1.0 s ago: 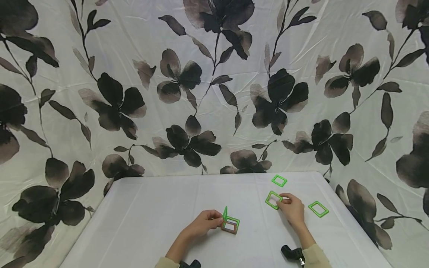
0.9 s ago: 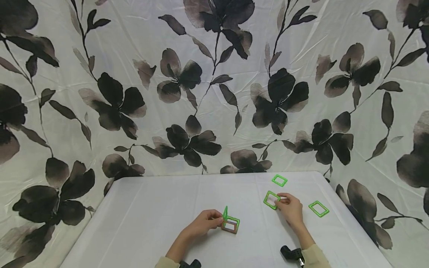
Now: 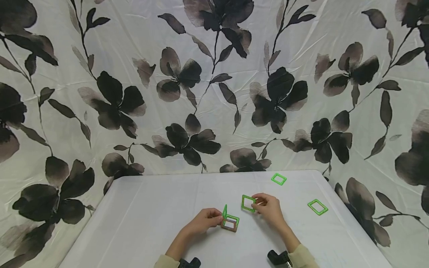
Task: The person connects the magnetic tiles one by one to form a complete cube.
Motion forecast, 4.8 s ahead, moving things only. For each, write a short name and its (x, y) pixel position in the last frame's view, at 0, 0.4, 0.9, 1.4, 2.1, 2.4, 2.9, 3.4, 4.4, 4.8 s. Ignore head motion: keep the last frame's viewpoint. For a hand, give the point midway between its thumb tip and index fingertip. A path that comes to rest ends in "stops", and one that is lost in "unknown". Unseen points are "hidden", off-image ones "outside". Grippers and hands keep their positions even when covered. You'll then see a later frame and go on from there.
green square magnetic tile: (249, 204) (242, 207) (235, 211) stops
right hand: (245, 201) (238, 204) (232, 209) (232, 209) (231, 210) (231, 210) (231, 209) (230, 209) (234, 210) (228, 222)

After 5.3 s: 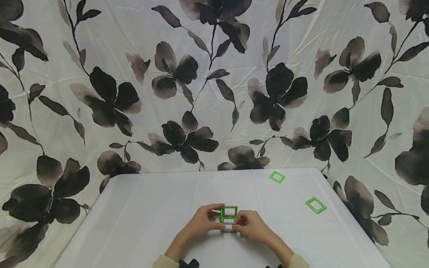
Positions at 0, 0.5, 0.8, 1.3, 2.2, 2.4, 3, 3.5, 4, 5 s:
green square magnetic tile: (316, 205) (316, 205) (316, 205) (316, 205) (316, 205) (316, 205) (314, 203) (307, 204) (296, 205) (267, 211)
right hand: (227, 224) (227, 223) (242, 212) (287, 202) (314, 206) (314, 207) (311, 206) (304, 205) (288, 206) (258, 215)

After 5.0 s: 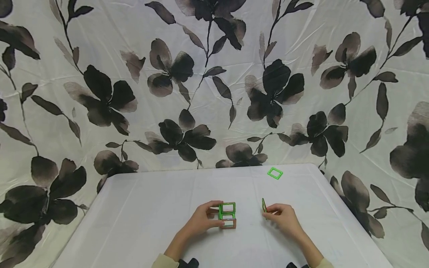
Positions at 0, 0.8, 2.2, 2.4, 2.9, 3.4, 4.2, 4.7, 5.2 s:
green square magnetic tile: (265, 208) (246, 208) (237, 215) stops
right hand: (257, 211) (239, 212) (230, 219) (229, 219) (229, 220) (229, 221) (229, 221) (235, 216) (245, 204)

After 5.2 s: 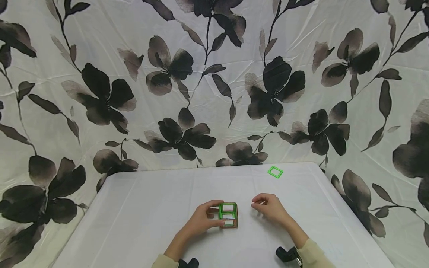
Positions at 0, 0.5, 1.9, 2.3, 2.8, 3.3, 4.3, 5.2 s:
green square magnetic tile: (276, 172) (276, 172) (276, 172) (275, 171) (275, 172) (276, 172) (264, 173) (248, 183)
right hand: (245, 203) (258, 188) (273, 171) (273, 171) (272, 172) (273, 173) (260, 173) (244, 184)

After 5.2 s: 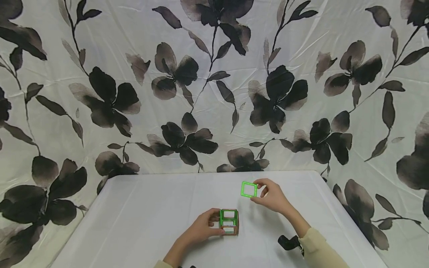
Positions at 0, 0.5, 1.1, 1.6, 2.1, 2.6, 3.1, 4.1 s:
green square magnetic tile: (249, 190) (240, 199) (233, 209) (231, 213) stops
right hand: (245, 190) (236, 199) (229, 209) (227, 213) stops

